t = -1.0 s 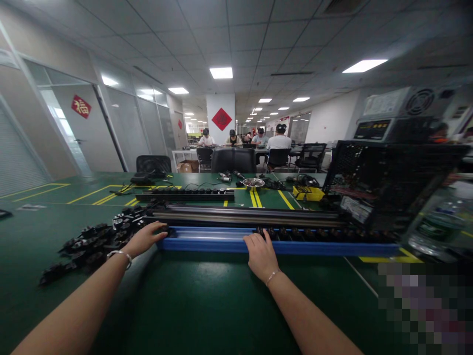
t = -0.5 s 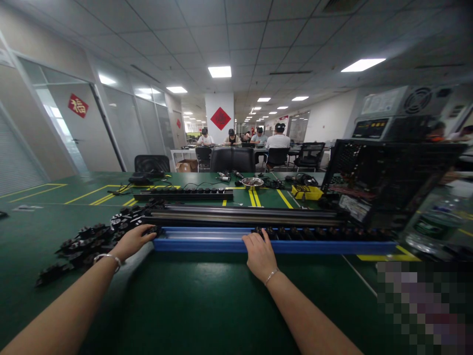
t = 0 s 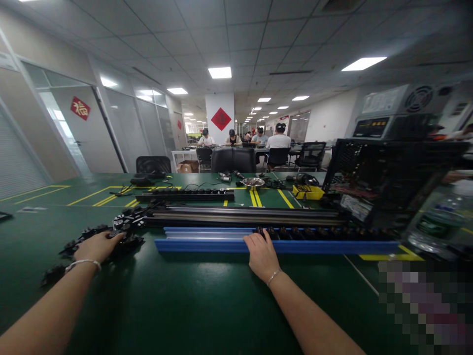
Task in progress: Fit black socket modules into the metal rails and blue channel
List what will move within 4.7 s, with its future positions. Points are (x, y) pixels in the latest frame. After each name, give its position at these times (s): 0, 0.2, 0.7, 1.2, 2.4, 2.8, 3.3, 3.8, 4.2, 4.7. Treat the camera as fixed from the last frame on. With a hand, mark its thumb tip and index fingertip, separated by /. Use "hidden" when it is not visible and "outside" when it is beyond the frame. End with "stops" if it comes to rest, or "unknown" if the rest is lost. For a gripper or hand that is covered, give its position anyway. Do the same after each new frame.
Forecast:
black socket module: (261, 232) (261, 232) (261, 232) (259, 234) (248, 232) (238, 232) (224, 232) (210, 232) (197, 232) (180, 232)
left hand: (125, 232)/(113, 235) (123, 235)/(110, 240) (124, 233)/(113, 234) (168, 218)/(160, 210) (250, 235)/(249, 229) (240, 235)/(239, 228) (223, 234)/(224, 228) (210, 234)/(212, 228) (197, 234)/(200, 228) (178, 234)/(183, 229)
right hand: (252, 250)/(242, 241) (252, 249)/(242, 241) (251, 248)/(242, 240) (266, 241)/(260, 227) (273, 239)/(265, 229) (260, 244)/(256, 242) (256, 245)/(251, 240) stops

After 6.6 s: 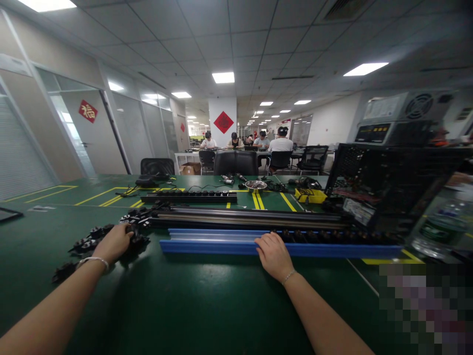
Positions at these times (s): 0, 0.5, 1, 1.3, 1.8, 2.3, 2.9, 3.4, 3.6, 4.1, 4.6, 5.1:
black socket module: (130, 232) (113, 238) hidden hidden hidden hidden hidden hidden hidden hidden hidden hidden
black socket module: hidden hidden (273, 234) (270, 235) (261, 236) (251, 234) (249, 230) (247, 230) (243, 229) (228, 229) (217, 229) (206, 228)
left hand: (132, 232)/(132, 229) (116, 235)/(109, 245) (137, 225)/(133, 226) (198, 237)/(196, 228) (237, 240)/(235, 231) (256, 237)/(251, 229) (254, 234)/(249, 226) (252, 234)/(247, 226) (247, 234)/(244, 226) (232, 232)/(230, 225) (220, 232)/(218, 225) (207, 232)/(207, 225)
right hand: (259, 247)/(254, 243) (267, 240)/(264, 230) (273, 237)/(274, 229) (271, 238)/(271, 230) (265, 242)/(264, 232) (260, 247)/(256, 234) (259, 243)/(258, 243) stops

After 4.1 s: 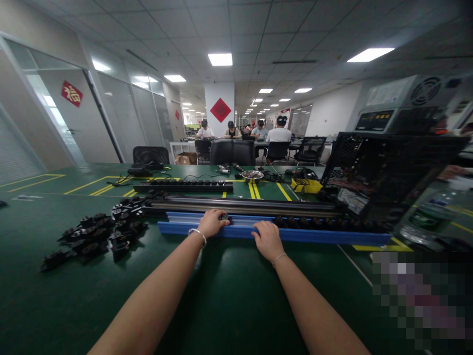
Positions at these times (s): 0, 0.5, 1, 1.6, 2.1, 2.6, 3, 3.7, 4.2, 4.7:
black socket module: (224, 218) (213, 218) (201, 217) (183, 216) (175, 217) (168, 216) (158, 216) (108, 230) hidden hidden
left hand: (228, 221)/(226, 214) (215, 221)/(214, 214) (203, 221)/(202, 214) (186, 220)/(186, 213) (178, 220)/(179, 214) (173, 220)/(173, 215) (165, 220)/(164, 217) (114, 227)/(107, 228) (196, 208)/(195, 201) (277, 231)/(273, 216)
right hand: (254, 232)/(253, 230) (254, 232)/(252, 230) (254, 232)/(252, 230) (255, 233)/(253, 230) (254, 233)/(253, 230) (254, 233)/(253, 230) (254, 233)/(253, 231) (255, 233)/(253, 230) (262, 229)/(258, 225) (297, 229)/(294, 222)

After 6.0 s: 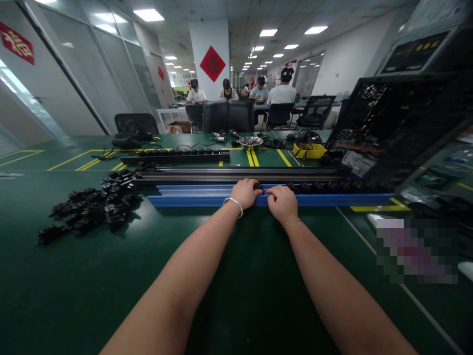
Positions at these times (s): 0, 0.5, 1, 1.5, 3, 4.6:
black socket module: (257, 187) (244, 188) (231, 189) (219, 189) (174, 190) (125, 189)
left hand: (261, 191)/(258, 184) (247, 191)/(245, 185) (232, 191)/(232, 185) (218, 192)/(220, 185) (174, 192)/(178, 186) (124, 187)/(123, 183)
right hand: (273, 195)/(266, 195) (270, 196)/(265, 197) (263, 195)/(265, 198) stops

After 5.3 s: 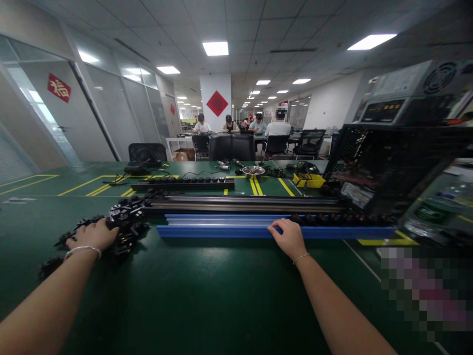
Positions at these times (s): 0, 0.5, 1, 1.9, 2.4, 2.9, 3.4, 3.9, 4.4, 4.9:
black socket module: (294, 218) (293, 219) (291, 219) (279, 220) (268, 220) (258, 220) (253, 219) (243, 220) (238, 219) (236, 219)
right hand: (270, 227)/(271, 229) (286, 220)/(287, 214) (290, 221)/(292, 213) (284, 224)/(283, 217) (277, 226)/(274, 223) (268, 229)/(263, 225) (264, 231)/(258, 224) (255, 235)/(248, 224) (251, 239)/(242, 224) (259, 237)/(251, 224)

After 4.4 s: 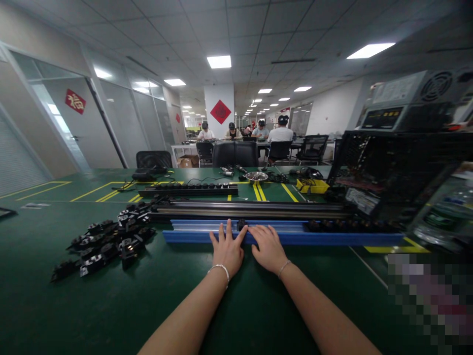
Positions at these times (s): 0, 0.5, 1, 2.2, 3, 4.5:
black socket module: (242, 225) (240, 225) (234, 225) (233, 225) (217, 225) (185, 226)
left hand: (239, 249)/(246, 226) (243, 247)/(247, 226) (237, 245)/(241, 227) (237, 240)/(240, 227) (227, 241)/(223, 227) (197, 235)/(192, 227)
right hand: (255, 245)/(246, 230) (263, 243)/(255, 230) (266, 243)/(258, 231) (241, 245)/(240, 241) (264, 236)/(264, 226) (264, 236)/(264, 226)

